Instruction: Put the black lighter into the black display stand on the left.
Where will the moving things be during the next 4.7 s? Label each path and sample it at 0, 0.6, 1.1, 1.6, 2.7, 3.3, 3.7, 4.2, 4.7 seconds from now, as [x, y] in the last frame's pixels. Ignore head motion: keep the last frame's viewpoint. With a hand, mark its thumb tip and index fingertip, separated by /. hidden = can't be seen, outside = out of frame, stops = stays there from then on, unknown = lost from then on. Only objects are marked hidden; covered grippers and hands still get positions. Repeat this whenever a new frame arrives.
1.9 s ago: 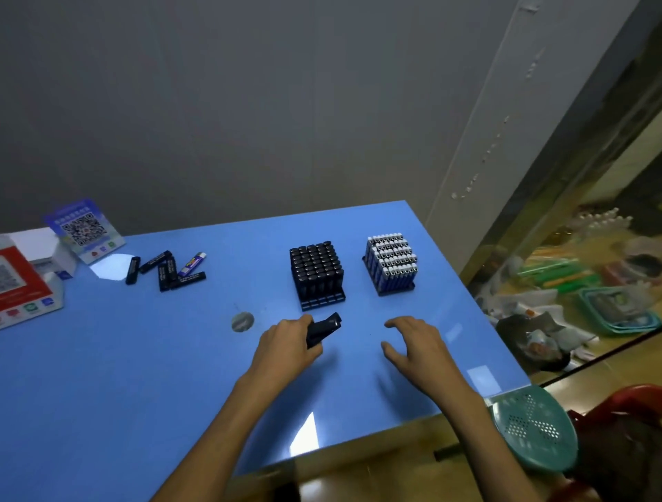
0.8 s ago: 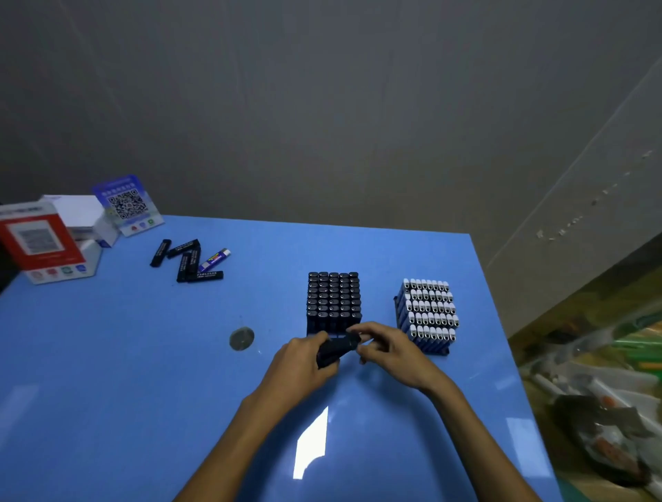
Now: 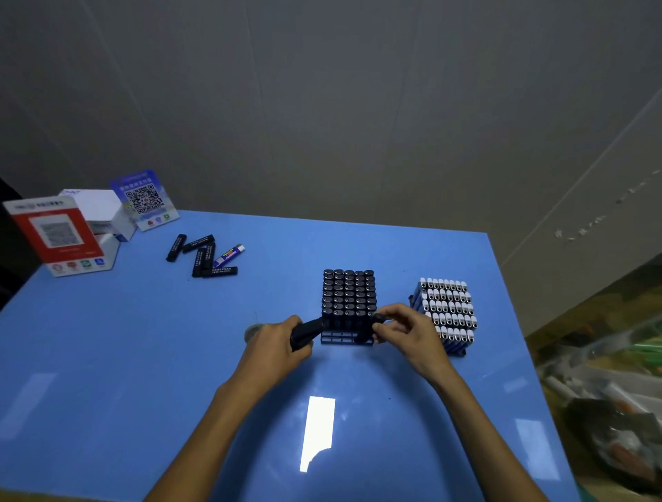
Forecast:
bunch of black lighters: [307, 331] [297, 329] [293, 335] [295, 333] [297, 331] [295, 330] [296, 326] [289, 322] [286, 324]
black lighter: [369, 327] [370, 324] [352, 327] [352, 329] [375, 322] [376, 322] [368, 338] [337, 321] [325, 322]
left hand: [307, 339]/[298, 335] [299, 337]/[290, 332] [295, 343]/[286, 337] [298, 342]/[290, 336] [299, 339]/[289, 332] [297, 339]/[288, 332] [298, 334]/[288, 328] [291, 331]/[282, 325] [288, 331]/[278, 327]
right hand: [374, 329]/[376, 320] [366, 324]/[372, 321] [364, 339]/[359, 327] [362, 336]/[354, 327] [361, 320]/[355, 314] [364, 321]/[358, 312] [364, 320]/[356, 317] [338, 324]/[338, 312] [330, 322]/[329, 313]

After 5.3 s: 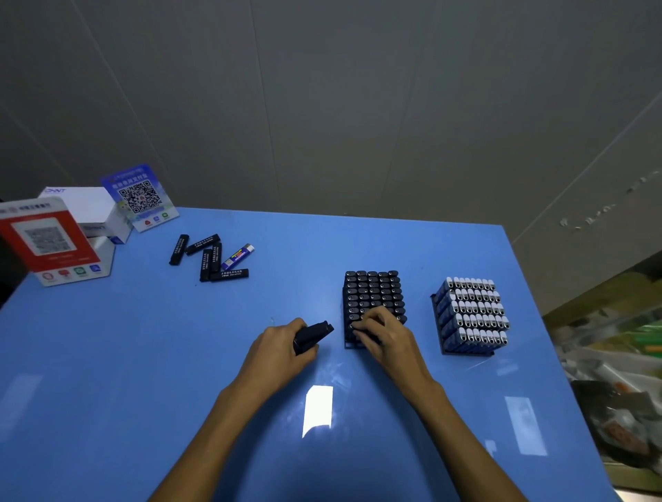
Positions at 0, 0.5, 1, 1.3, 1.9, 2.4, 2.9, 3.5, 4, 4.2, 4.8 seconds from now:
bunch of black lighters: [311, 335] [325, 340] [341, 346] [328, 343] [323, 345] [320, 340] [317, 340] [318, 340] [325, 338] [327, 342] [329, 347]
black lighter: hidden hidden hidden [379, 324] [376, 336] [376, 334] [369, 326] stops
left hand: [314, 344]/[302, 339] [327, 347]/[316, 341] [346, 353]/[329, 347] [334, 353]/[319, 353] [328, 355]/[314, 354] [325, 351]/[310, 351] [322, 349]/[308, 348] [314, 343]/[306, 347] [319, 341]/[312, 344] [325, 342]/[319, 346] [336, 346]/[326, 352]
right hand: [358, 332]/[358, 325] [357, 338]/[351, 321] [370, 342]/[368, 340] [395, 333]/[394, 334] [380, 351]/[379, 341] [375, 334]/[382, 345] [371, 332]/[369, 321] [371, 331]/[369, 323] [371, 328]/[368, 320] [352, 331]/[353, 326] [382, 328]/[380, 330]

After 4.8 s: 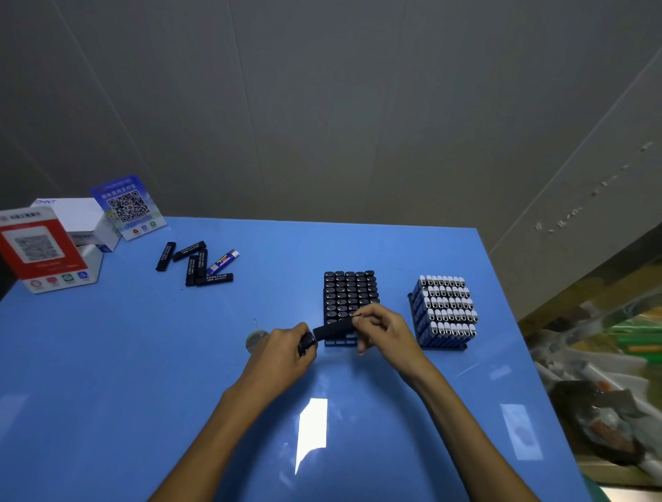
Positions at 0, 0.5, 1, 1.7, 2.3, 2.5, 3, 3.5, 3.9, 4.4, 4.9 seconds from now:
bunch of black lighters: [306, 342] [300, 345] [293, 346] [294, 342] [297, 341] [298, 340] [318, 341] hidden hidden hidden hidden
black lighter: [335, 328] [361, 324] [361, 325] [355, 325] stops
black lighter: hidden hidden hidden hidden hidden hidden hidden [340, 342] [367, 323] [377, 330] [368, 325]
left hand: [312, 341]/[303, 346] [306, 343]/[294, 351] [301, 342]/[290, 348] [300, 340]/[289, 347] [303, 339]/[292, 345] [304, 338]/[292, 345] [325, 341]/[313, 343] [334, 351]/[326, 352] [330, 353]/[323, 357] stops
right hand: [355, 321]/[353, 323] [363, 334]/[367, 324] [359, 330]/[361, 319] [360, 328]/[358, 317] [362, 328]/[362, 323] [358, 327]/[358, 317] [342, 329]/[340, 324] [357, 330]/[352, 330] [385, 326]/[385, 321] [383, 333]/[379, 323] [369, 327]/[365, 317]

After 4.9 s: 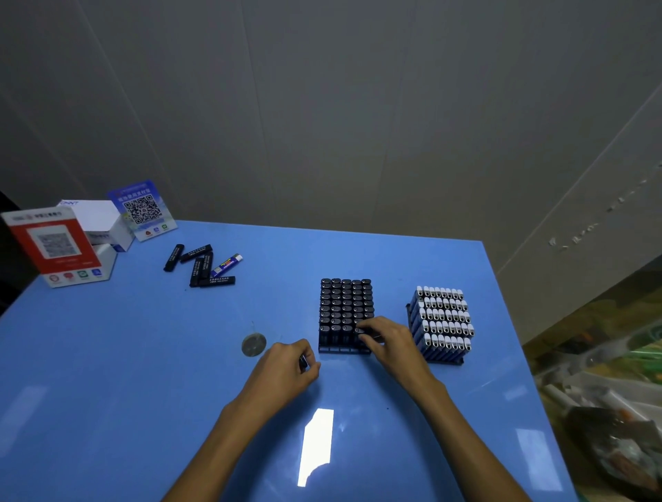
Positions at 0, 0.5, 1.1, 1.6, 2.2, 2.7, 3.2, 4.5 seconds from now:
black lighter: [303, 362] [304, 359] [303, 356] [313, 355] [330, 354] [369, 336] stops
left hand: [317, 363]/[309, 366] [318, 359]/[309, 362] [313, 360]/[307, 360] [327, 353]/[311, 367] [332, 362]/[329, 359] [321, 347]/[316, 329] [319, 343]/[314, 327] [324, 343]/[319, 325]
right hand: [361, 335]/[357, 325] [360, 336]/[358, 323] [362, 335]/[359, 325] [346, 344]/[344, 337] [331, 360]/[331, 350] [367, 340]/[371, 334] [373, 337]/[370, 326] [372, 337]/[370, 330]

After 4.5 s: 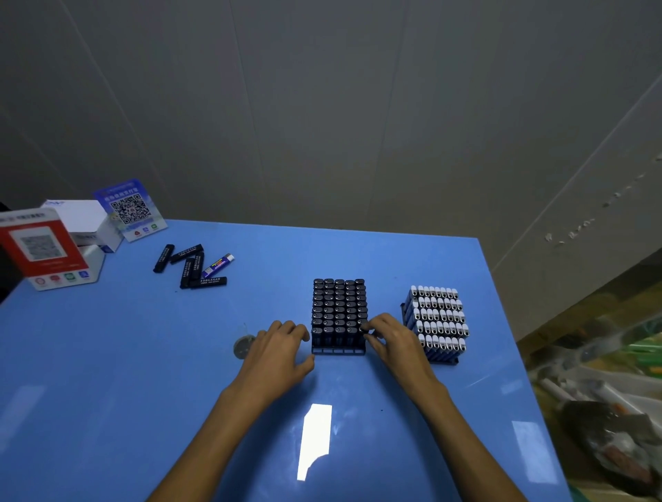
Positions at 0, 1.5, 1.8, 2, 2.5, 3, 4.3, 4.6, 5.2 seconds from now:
bunch of black lighters: [190, 266] [190, 266] [193, 261] [196, 256] [192, 275] [192, 284] [223, 287] [217, 291] [217, 265]
left hand: [316, 347]/[311, 327] [167, 293]/[159, 260] [197, 273]/[180, 240] [210, 274]/[200, 239] [188, 280]/[190, 270] [181, 294]/[174, 276] [209, 291]/[203, 281] [198, 298]/[198, 282] [208, 274]/[198, 269]
right hand: [366, 338]/[364, 331] [193, 311]/[220, 297] [215, 306]/[235, 296] [224, 308]/[239, 295] [223, 310]/[237, 299] [219, 317]/[234, 304] [236, 321]/[250, 312] [239, 324]/[248, 312] [240, 328]/[257, 322]

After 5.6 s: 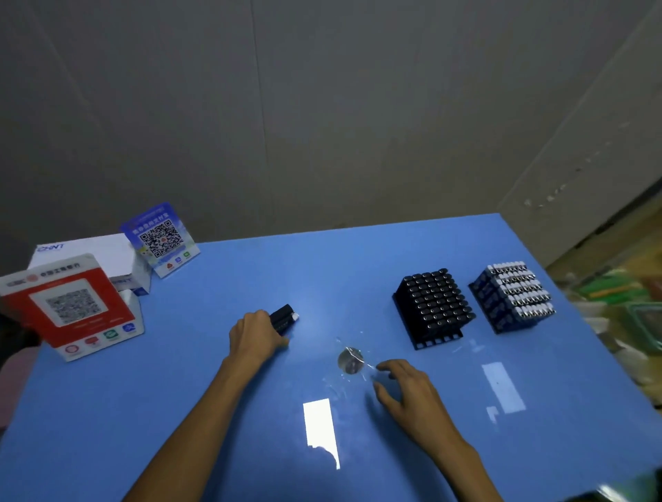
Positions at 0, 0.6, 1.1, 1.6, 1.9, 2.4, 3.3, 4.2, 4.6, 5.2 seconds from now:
bunch of black lighters: [281, 318] [445, 394] [607, 424] [583, 349] [573, 330] [556, 329] [545, 338] [547, 343] [516, 353] [466, 372]
purple lighter with white cap: [293, 318] [479, 406] outside [634, 347] [619, 323] [614, 315] [591, 310] [593, 309] hidden hidden
left hand: [287, 338]/[266, 331] [451, 423]/[435, 411] [614, 451]/[600, 440] [595, 368]/[577, 354] [587, 347]/[567, 335] [568, 341]/[551, 331] [557, 350]/[542, 341] [553, 356]/[538, 344] [520, 368]/[505, 356] [454, 386]/[443, 365]
right hand: [376, 386]/[376, 370] [520, 441]/[515, 415] [653, 449]/[640, 423] [619, 348]/[609, 335] [593, 327]/[587, 320] [592, 311]/[592, 307] [567, 318]/[564, 307] [570, 324]/[563, 306] [555, 336]/[546, 319] [482, 370]/[476, 358]

